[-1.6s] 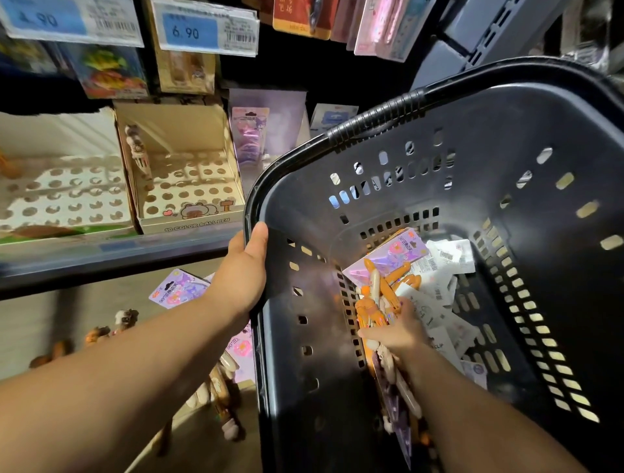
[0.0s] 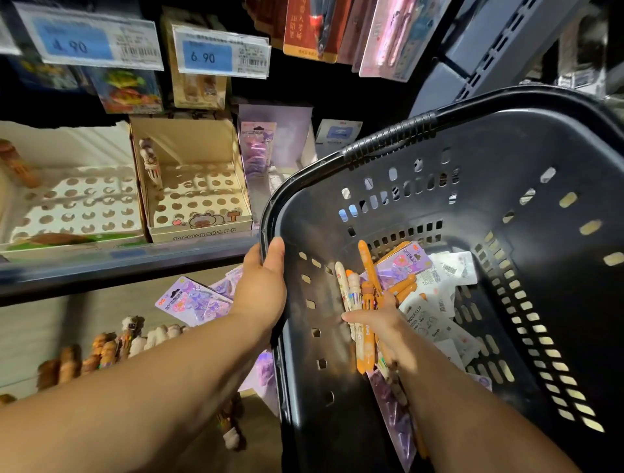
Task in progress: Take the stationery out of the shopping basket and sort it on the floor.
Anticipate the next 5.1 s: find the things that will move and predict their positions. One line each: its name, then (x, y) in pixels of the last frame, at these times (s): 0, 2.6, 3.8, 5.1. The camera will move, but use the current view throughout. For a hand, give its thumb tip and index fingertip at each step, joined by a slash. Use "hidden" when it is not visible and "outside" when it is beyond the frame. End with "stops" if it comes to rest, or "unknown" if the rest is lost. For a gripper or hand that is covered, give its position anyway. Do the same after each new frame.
black plastic shopping basket: (453, 283) (341, 312) stops
bunch of orange and cream multicolor pens: (361, 317) (193, 242) (48, 351) (13, 355)
orange multicolor pen: (371, 273) (223, 159) (99, 278) (112, 275)
white multicolor pen with animal top: (357, 312) (195, 235) (46, 351) (16, 337)
left hand: (273, 236)/(268, 236) (190, 186)/(214, 229) (52, 328)/(95, 328) (42, 322)/(49, 322)
right hand: (343, 319)/(379, 294) (155, 246)/(178, 209) (22, 348)/(100, 304) (86, 331)/(94, 312)

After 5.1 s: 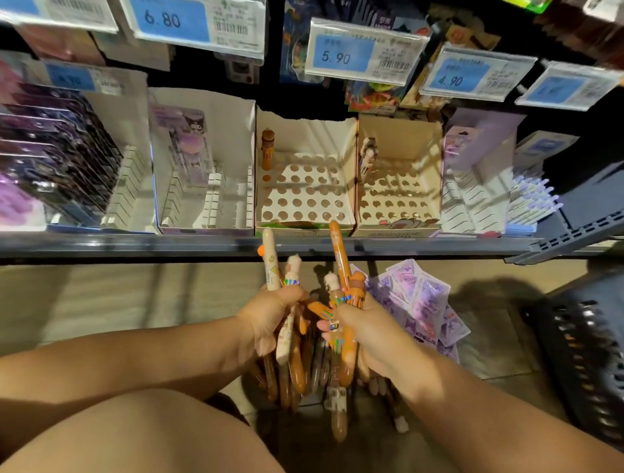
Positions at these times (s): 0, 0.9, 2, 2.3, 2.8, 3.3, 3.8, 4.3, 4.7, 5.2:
bunch of orange and cream multicolor pens: (289, 322) (282, 329) (283, 335) (270, 338) (235, 344) (218, 347) (219, 344) (264, 333) (299, 320) (313, 323)
orange multicolor pen: (342, 265) (382, 275) (385, 308) (373, 303) (316, 331) (286, 334) (281, 339) stops
white multicolor pen with animal top: (289, 307) (275, 329) (276, 331) (265, 331) (230, 340) (213, 346) (217, 343) (263, 326) (303, 309) (334, 298)
left hand: (310, 300)/(306, 299) (302, 325)/(300, 325) (302, 331)/(298, 327) (290, 332)/(286, 327) (254, 340)/(251, 336) (237, 351)/(235, 345) (241, 345)/(242, 341) (290, 319)/(286, 323) (325, 292)/(326, 299) (325, 274)/(333, 294)
right hand: (331, 313)/(331, 296) (364, 318)/(369, 312) (364, 344)/(376, 341) (363, 327)/(364, 339) (312, 348)/(318, 357) (286, 344)/(297, 357) (296, 338)/(307, 333) (281, 319)/(285, 320) (291, 327)/(308, 308) (316, 311)/(326, 294)

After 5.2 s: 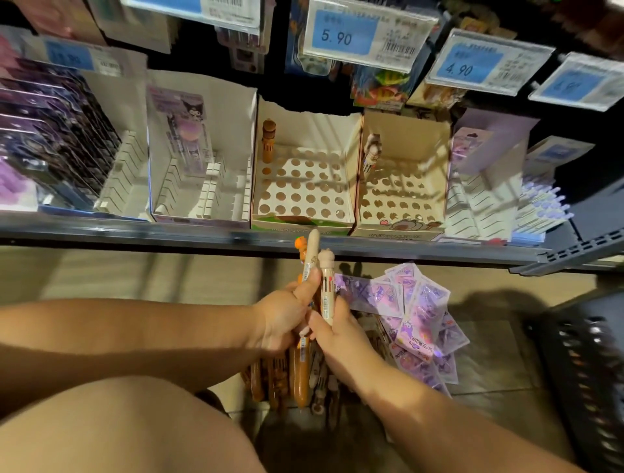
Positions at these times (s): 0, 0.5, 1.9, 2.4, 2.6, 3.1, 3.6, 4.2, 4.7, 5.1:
bunch of orange and cream multicolor pens: (303, 322) (293, 321) (229, 345) (220, 364) (227, 357) (223, 347) (228, 350) (230, 347) (242, 333) (271, 321)
white multicolor pen with animal top: (328, 297) (314, 293) (315, 342) (308, 338) (302, 338) (292, 341) (293, 341) (314, 345) (308, 337) (308, 337)
orange multicolor pen with round top: (302, 288) (298, 276) (239, 313) (229, 339) (237, 329) (231, 321) (236, 323) (237, 318) (249, 301) (284, 286)
left hand: (319, 271)/(326, 293) (304, 262)/(328, 290) (253, 312)/(249, 329) (241, 336)/(237, 356) (247, 325)/(247, 341) (243, 316)/(241, 331) (250, 320)/(246, 336) (251, 316)/(248, 331) (263, 301)/(259, 314) (302, 282)/(293, 294)
right hand: (307, 310)/(320, 293) (299, 308)/(307, 301) (311, 359)/(315, 373) (293, 348)/(303, 344) (301, 332)/(299, 344) (289, 344)/(295, 344) (287, 349)/(292, 350) (307, 358)/(308, 352) (304, 338)/(311, 347) (292, 309)/(286, 312)

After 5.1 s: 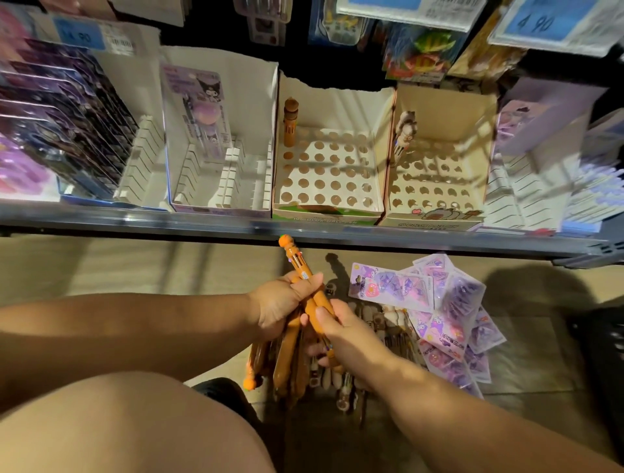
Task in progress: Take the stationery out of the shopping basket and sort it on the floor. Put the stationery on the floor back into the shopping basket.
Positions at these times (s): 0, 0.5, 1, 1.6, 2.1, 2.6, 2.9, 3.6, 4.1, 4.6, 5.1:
bunch of orange and cream multicolor pens: (294, 317) (285, 315) (263, 326) (250, 335) (255, 332) (251, 336) (256, 339) (248, 343) (283, 345) stops
orange multicolor pen with round top: (307, 280) (308, 285) (293, 303) (305, 333) (294, 337) (300, 332) stops
left hand: (327, 277)/(317, 289) (310, 280)/(305, 271) (274, 266)/(272, 267) (271, 295)/(263, 292) (258, 311)/(260, 292) (258, 331)/(251, 292) (271, 351)/(269, 316) (261, 334)/(237, 298) (393, 261)/(373, 252) outside outside
right hand: (316, 305)/(310, 308) (319, 307)/(306, 308) (311, 328)/(301, 332) (307, 361)/(305, 355) (303, 370)/(307, 371) (293, 353)/(299, 338) (296, 355)/(302, 335) (310, 339)/(320, 321) (423, 276)/(418, 266) outside outside

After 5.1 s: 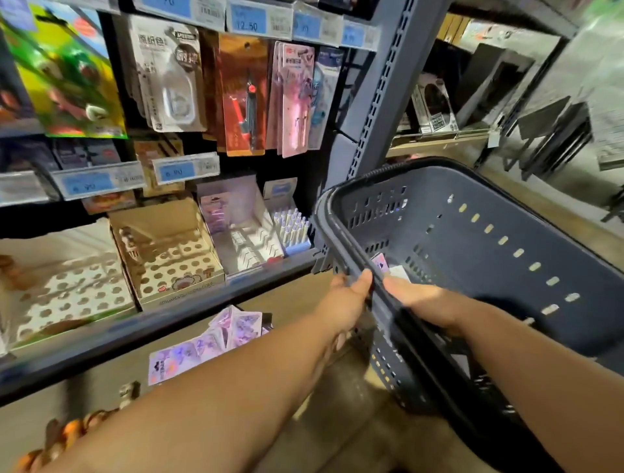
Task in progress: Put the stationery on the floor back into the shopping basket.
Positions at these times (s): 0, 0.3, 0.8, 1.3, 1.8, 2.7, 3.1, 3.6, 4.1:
black plastic shopping basket: (473, 297) (459, 316) (424, 321) (407, 310) (404, 314) (403, 310) (396, 308) stops
stack of white-backed stationery packs: hidden (385, 335) (385, 335) (385, 335) (388, 343) (361, 342) (347, 352) (341, 346) (338, 347)
left hand: (375, 263)/(356, 278) (311, 290)/(295, 318) (269, 317)/(257, 328) (265, 314)/(256, 320) (266, 315)/(260, 316) (269, 314)/(258, 316) (268, 317)/(257, 316) (268, 315)/(254, 318) (263, 315)/(250, 322)
right hand: (381, 279)/(373, 286) (325, 347)/(321, 324) (386, 357)/(398, 338) (402, 373)/(428, 351) (397, 378)/(425, 355) (383, 368)/(384, 363) (355, 373)/(369, 361) (348, 367)/(375, 348) (345, 369)/(359, 354)

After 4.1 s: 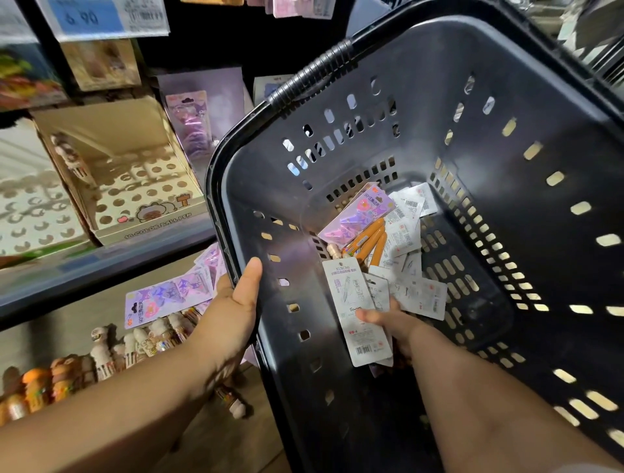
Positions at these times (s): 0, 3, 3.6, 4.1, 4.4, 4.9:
stack of white-backed stationery packs: (358, 311) outside outside outside outside outside
left hand: (250, 256)/(236, 263) outside outside/(21, 246) outside outside outside
right hand: (354, 317)/(370, 298) outside outside/(24, 232) outside outside outside

